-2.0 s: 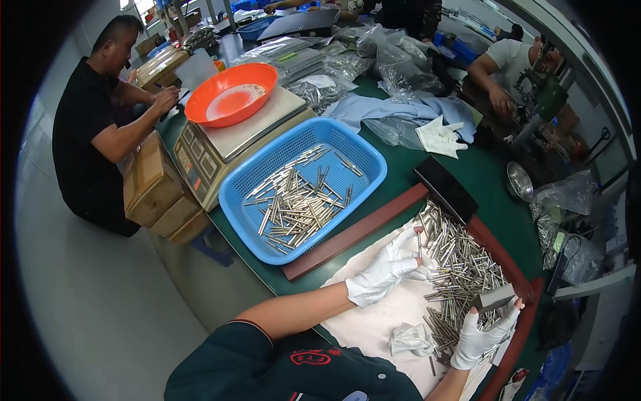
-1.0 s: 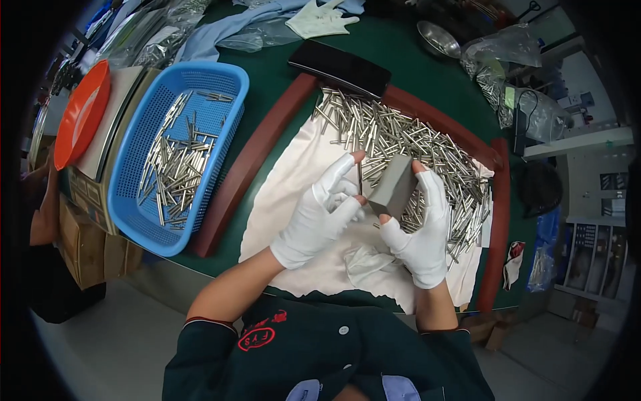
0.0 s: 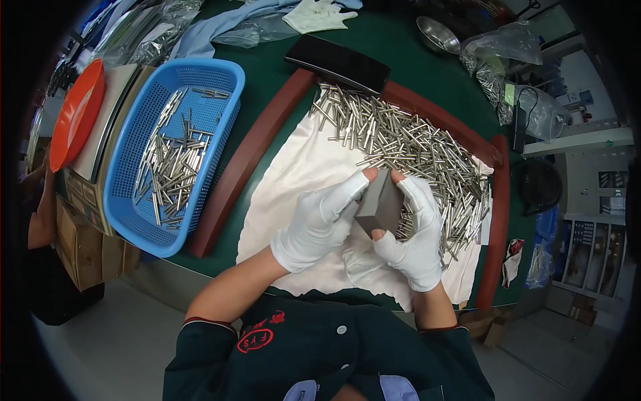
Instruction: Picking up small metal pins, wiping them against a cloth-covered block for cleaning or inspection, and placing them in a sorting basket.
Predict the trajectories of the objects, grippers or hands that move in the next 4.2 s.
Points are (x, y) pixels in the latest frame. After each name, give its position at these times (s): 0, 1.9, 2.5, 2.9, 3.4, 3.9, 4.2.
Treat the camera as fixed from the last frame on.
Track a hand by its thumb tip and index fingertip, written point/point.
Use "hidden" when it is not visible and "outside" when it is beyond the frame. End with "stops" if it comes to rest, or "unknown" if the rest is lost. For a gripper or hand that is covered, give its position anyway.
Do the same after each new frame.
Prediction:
gray rectangular block: (381, 204) (389, 198) (393, 195) (395, 195) (403, 191) (385, 200) (389, 193)
left hand: (347, 203)/(370, 169) (354, 213)/(362, 165) (352, 213)/(377, 175) (358, 215)/(369, 170) (360, 209)/(358, 160) (357, 213)/(363, 166) (357, 208)/(365, 163)
right hand: (369, 231)/(392, 176) (380, 223)/(394, 175) (380, 220)/(396, 175) (382, 216)/(399, 176) (390, 205)/(411, 170) (374, 219)/(395, 178) (379, 210)/(398, 172)

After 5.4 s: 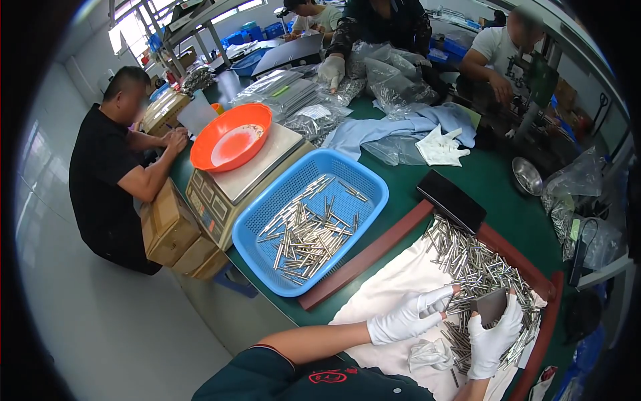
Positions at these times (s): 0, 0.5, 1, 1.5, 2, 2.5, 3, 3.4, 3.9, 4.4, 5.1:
gray rectangular block: (491, 306) (484, 304) (489, 304) (491, 304) (489, 303) (490, 305) (489, 303) (491, 301) (477, 300) (461, 312) (455, 315)
small metal pin: (449, 302) (450, 300) (447, 297) (446, 293) (447, 295) (446, 294) (448, 292) (452, 290) (441, 288) (444, 301) (446, 304)
left hand: (437, 317)/(455, 286) (437, 315)/(456, 283) (436, 311)/(453, 280) (434, 308)/(452, 275) (433, 311)/(451, 278) (435, 312)/(450, 277) (440, 309)/(452, 273) (442, 307)/(454, 273) (433, 307)/(441, 269) (432, 316)/(448, 282) (428, 316)/(451, 291)
right hand: (478, 319)/(510, 293) (472, 321)/(508, 290) (475, 322)/(512, 291) (476, 320)/(515, 291) (472, 321)/(512, 291) (473, 324)/(513, 294) (474, 320)/(513, 291) (478, 317)/(513, 290) (462, 320)/(502, 288) (445, 330)/(483, 297) (442, 329)/(476, 298)

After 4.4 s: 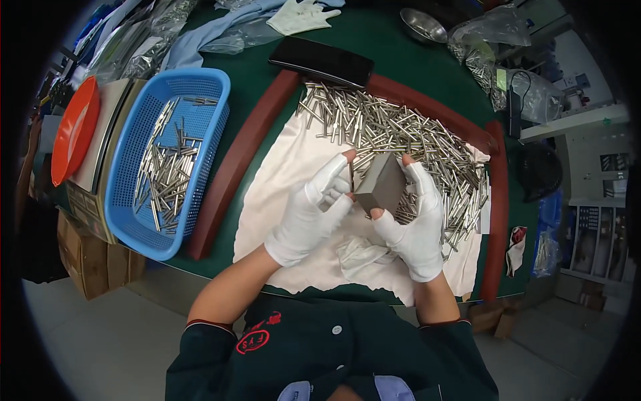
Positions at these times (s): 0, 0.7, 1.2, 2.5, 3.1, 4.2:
gray rectangular block: (381, 185) (374, 192) (402, 178) (378, 186) (396, 179) (372, 222)
left hand: (344, 202)/(348, 153) (339, 202)/(353, 163) (354, 203)/(345, 154) (342, 201)/(353, 165) (352, 203)/(345, 154) (338, 205)/(352, 177)
right hand: (369, 213)/(402, 159) (363, 214)/(394, 163) (390, 189)/(416, 154) (366, 209)/(393, 162) (384, 193)/(411, 155) (373, 250)/(372, 176)

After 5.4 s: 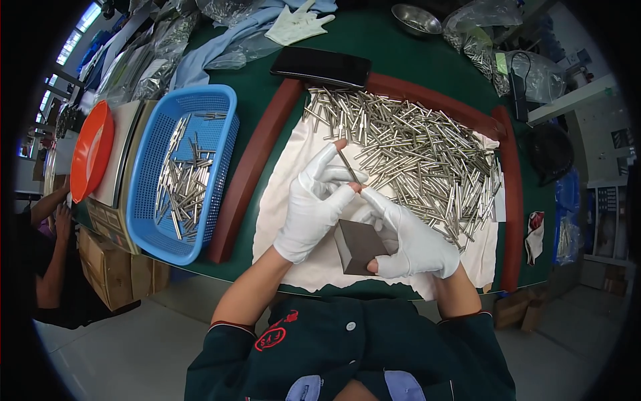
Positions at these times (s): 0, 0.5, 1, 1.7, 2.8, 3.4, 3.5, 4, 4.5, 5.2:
gray rectangular block: (360, 247) (390, 184) (382, 186) (388, 183) (384, 193) (387, 196) (394, 186) (399, 182) (385, 191) (385, 193)
small metal pin: (349, 166) (352, 172) (356, 177) (362, 186) hidden hidden hidden (362, 184) stops
left hand: (353, 189)/(338, 142) (350, 195)/(345, 147) (347, 201)/(362, 158) (349, 204)/(363, 162) (350, 209)/(368, 163) (352, 209)/(376, 167) (353, 210)/(376, 167) (360, 209)/(361, 160) (356, 208)/(369, 161) (355, 206)/(365, 162)
right hand: (366, 267)/(350, 193) (384, 210)/(415, 143) (373, 214)/(399, 152) (376, 209)/(402, 155) (378, 215)/(394, 162) (384, 213)/(399, 164) (384, 212)/(398, 165) (394, 196)/(413, 158) (381, 206)/(397, 166) (380, 209)/(398, 168)

